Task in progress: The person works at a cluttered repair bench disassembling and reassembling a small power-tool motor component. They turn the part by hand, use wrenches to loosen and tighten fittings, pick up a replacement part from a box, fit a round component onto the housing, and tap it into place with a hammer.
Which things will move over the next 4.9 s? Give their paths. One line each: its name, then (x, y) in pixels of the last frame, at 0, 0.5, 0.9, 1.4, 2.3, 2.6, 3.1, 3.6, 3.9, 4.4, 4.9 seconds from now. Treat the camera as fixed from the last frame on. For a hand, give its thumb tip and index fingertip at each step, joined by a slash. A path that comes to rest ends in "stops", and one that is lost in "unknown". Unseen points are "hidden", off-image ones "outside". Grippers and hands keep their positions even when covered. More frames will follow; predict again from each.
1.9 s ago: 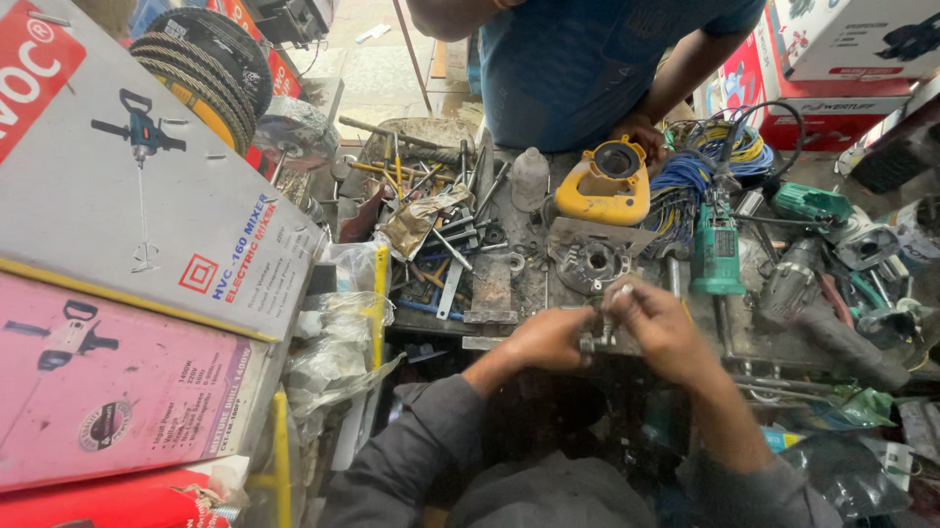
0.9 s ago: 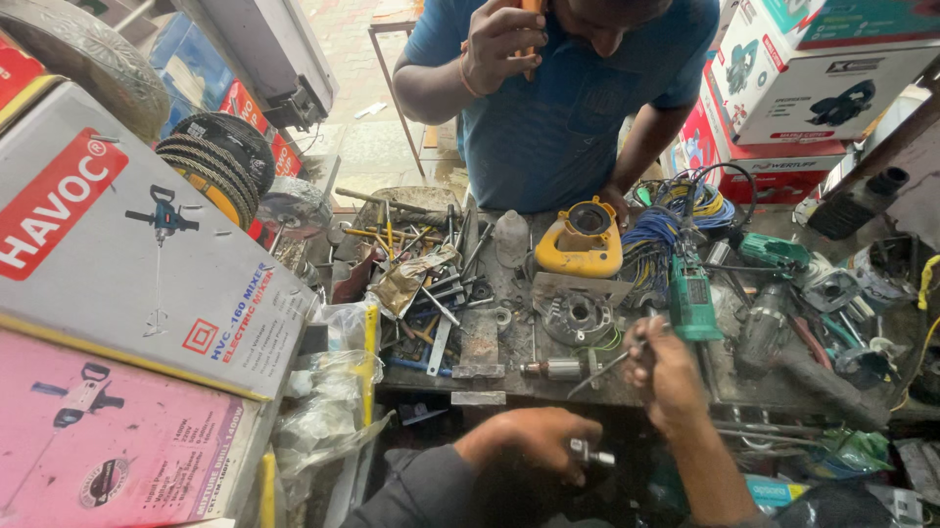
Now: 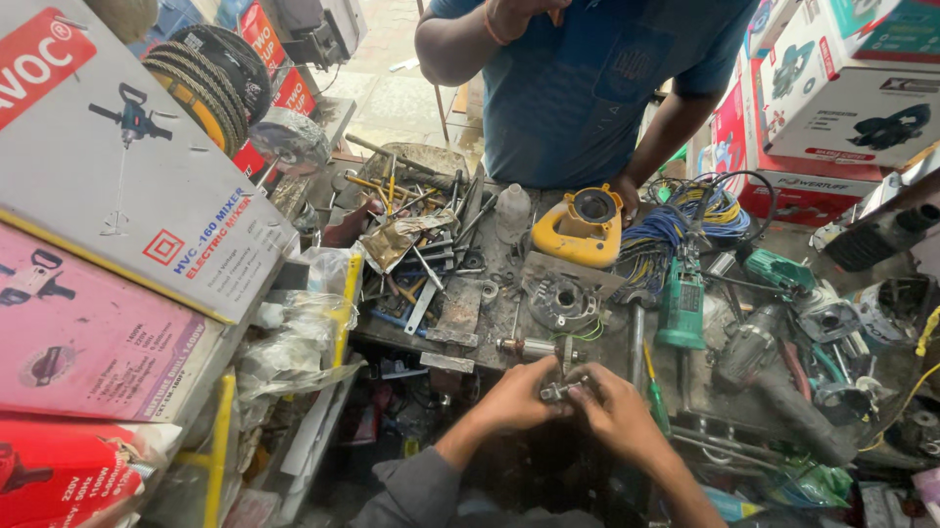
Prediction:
metal motor armature with fan: (535, 348) (535, 348) (535, 348) (535, 348) (535, 348) (535, 348) (557, 355) (573, 363) (561, 358) (553, 357) (550, 351)
steel bearing puller: (561, 390) (559, 388) (557, 380) (559, 382) (560, 367) (581, 406) (658, 414) (622, 376) (608, 367) (605, 366) (598, 354)
left hand: (571, 412)/(560, 381) (560, 402)/(555, 365) (553, 396)/(548, 361) (555, 397)/(550, 360) (541, 388)/(542, 355) (572, 415)/(578, 386) (561, 380)/(569, 344) (576, 392)/(586, 342) (582, 395)/(581, 342) (590, 386)/(584, 355) (589, 378)/(582, 348)
right hand: (573, 390)/(574, 380) (558, 388)/(569, 375) (563, 379)/(568, 380) (560, 386)/(567, 374) (614, 346)/(628, 327) (595, 390)/(560, 388) (661, 392)/(642, 398) (619, 359)/(625, 358) (597, 349)/(611, 354) (611, 344)/(617, 349) (636, 355)/(627, 332)

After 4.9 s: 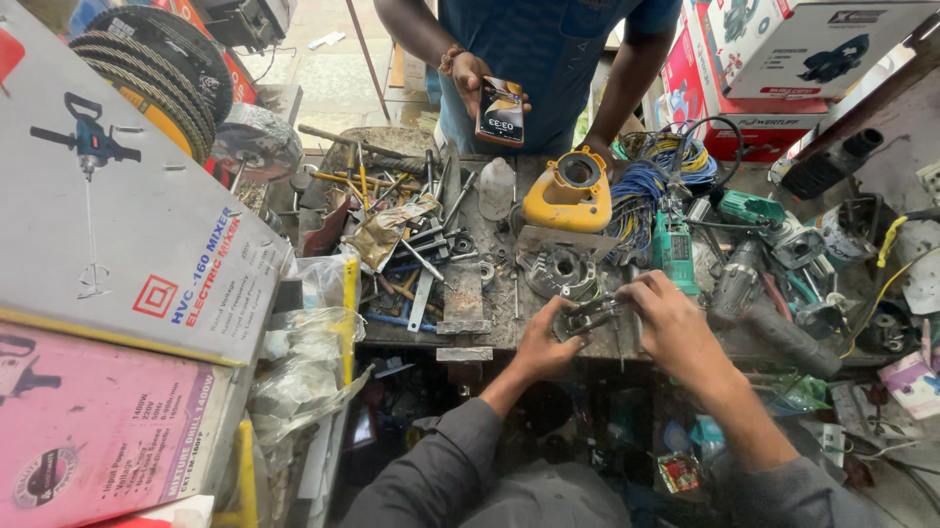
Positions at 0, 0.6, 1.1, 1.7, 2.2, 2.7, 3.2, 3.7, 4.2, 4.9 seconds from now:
right hand: (635, 309)/(624, 289) (624, 300)/(626, 286) (622, 300)/(621, 281) (608, 290)/(615, 284) (611, 295)/(625, 290) (630, 316)/(612, 302) (625, 308)/(622, 292) (624, 307)/(630, 297) (625, 303)/(654, 310) (649, 328)/(626, 301)

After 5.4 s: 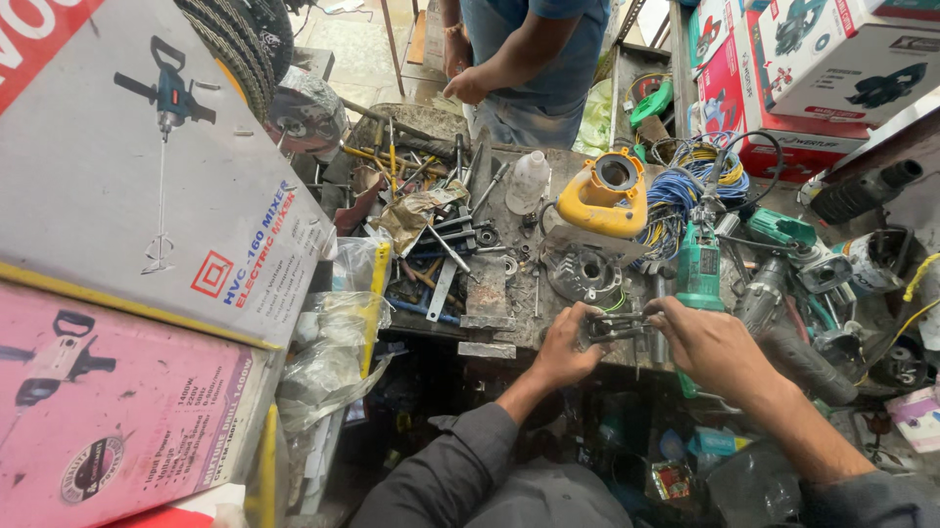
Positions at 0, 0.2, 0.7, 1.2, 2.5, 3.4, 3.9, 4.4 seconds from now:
metal motor armature with fan: (586, 330) (585, 330) (588, 327) (587, 327) (429, 324) (426, 327) (423, 323) (410, 325)
steel bearing puller: (617, 327) (617, 327) (620, 322) (620, 323) (491, 313) (489, 308) (488, 306) (468, 307)
thin steel rod: (634, 353) (634, 353) (634, 353) (634, 353) (619, 345) (487, 378) (475, 372) hidden
left hand: (609, 346)/(598, 315) (612, 345)/(597, 314) (613, 344)/(599, 316) (613, 345)/(596, 315) (472, 337)/(453, 298) (480, 332)/(452, 275) (475, 331)/(452, 281) (454, 333)/(436, 295)
right hand: (655, 324)/(657, 312) (657, 326)/(664, 314) (675, 331)/(658, 310) (661, 325)/(663, 310) (629, 344)/(626, 340) (488, 364)/(480, 379) (489, 373)/(496, 390) (421, 354)/(415, 376)

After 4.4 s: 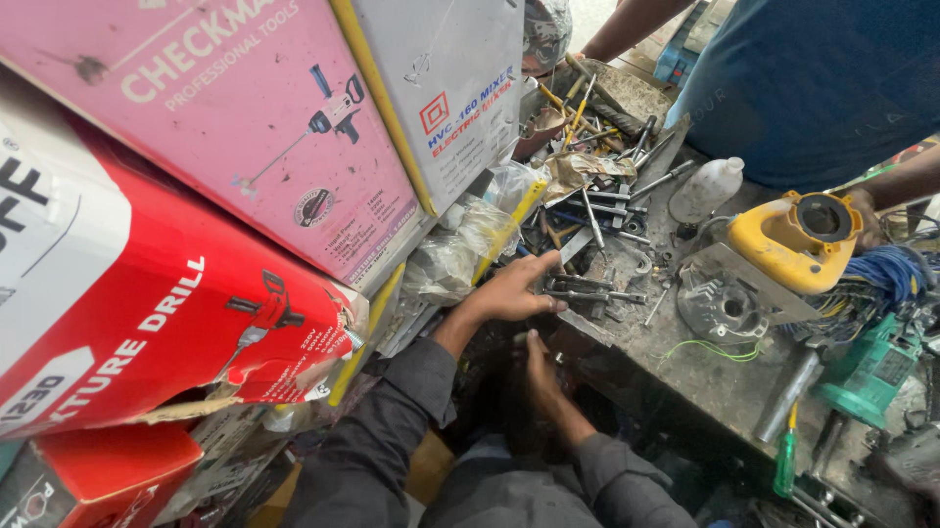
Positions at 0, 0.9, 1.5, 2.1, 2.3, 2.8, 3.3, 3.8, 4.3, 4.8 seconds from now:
steel bearing puller: (587, 292) (594, 318) (599, 319) (599, 323) (597, 323) (598, 322) (598, 322) (600, 325) (602, 322) (593, 327)
left hand: (563, 309)/(562, 267) (563, 322)/(570, 281) (567, 325)/(574, 285) (566, 328)/(575, 289) (570, 330)/(577, 286) (571, 329)/(578, 274) (571, 326)/(573, 275) (573, 326)/(570, 288) (575, 324)/(585, 278) (568, 334)/(580, 290)
right hand: (521, 313)/(506, 330) (537, 362)/(546, 372) (527, 335)/(521, 354) (510, 316)/(491, 323) (543, 366)/(545, 374) (522, 328)/(487, 336) (566, 376)/(550, 384) (531, 351)/(530, 333) (524, 323)/(520, 320) (556, 356)/(568, 367)

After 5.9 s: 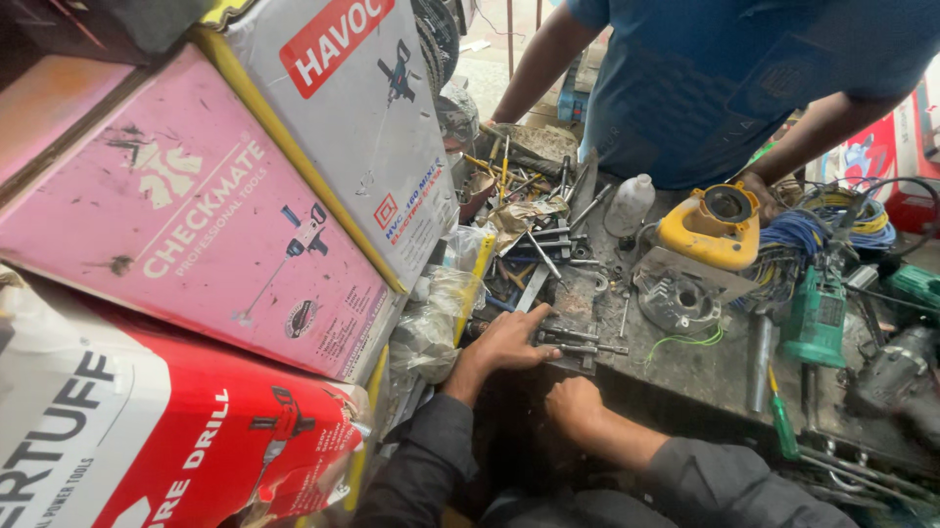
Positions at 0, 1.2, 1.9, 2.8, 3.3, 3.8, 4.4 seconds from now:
thin steel rod: hidden (540, 399) (535, 405) (641, 382) (619, 352) (618, 351) (610, 383)
left hand: (557, 357)/(548, 312) (558, 360)/(545, 314) (566, 377)/(565, 322) (570, 362)/(565, 308) (566, 363)/(562, 310) (567, 368)/(562, 312) (564, 365)/(557, 316)
right hand: (559, 416)/(569, 416) (565, 406)/(576, 404) (561, 423)/(573, 422) (643, 385)/(637, 382) (621, 354)/(613, 354) (612, 347)/(606, 340) (595, 417)/(607, 387)

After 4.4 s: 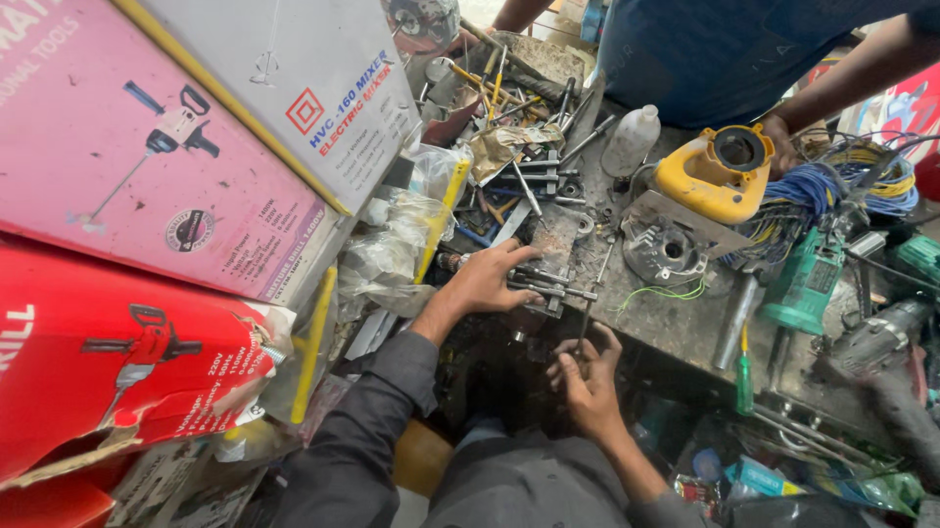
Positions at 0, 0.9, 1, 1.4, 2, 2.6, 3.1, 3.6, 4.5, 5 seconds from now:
thin steel rod: (585, 326) (601, 268) (601, 272) (596, 298) (578, 329) (605, 278) (581, 337) (606, 270) (606, 268) (588, 332)
right hand: (564, 357)/(581, 329) (594, 212)/(597, 239) (595, 218)/(588, 240) (601, 274)/(584, 280) (552, 372)/(550, 349) (603, 227)/(594, 230) (558, 392)/(572, 360) (603, 227)/(587, 217) (601, 208)/(591, 200) (572, 369)/(586, 336)

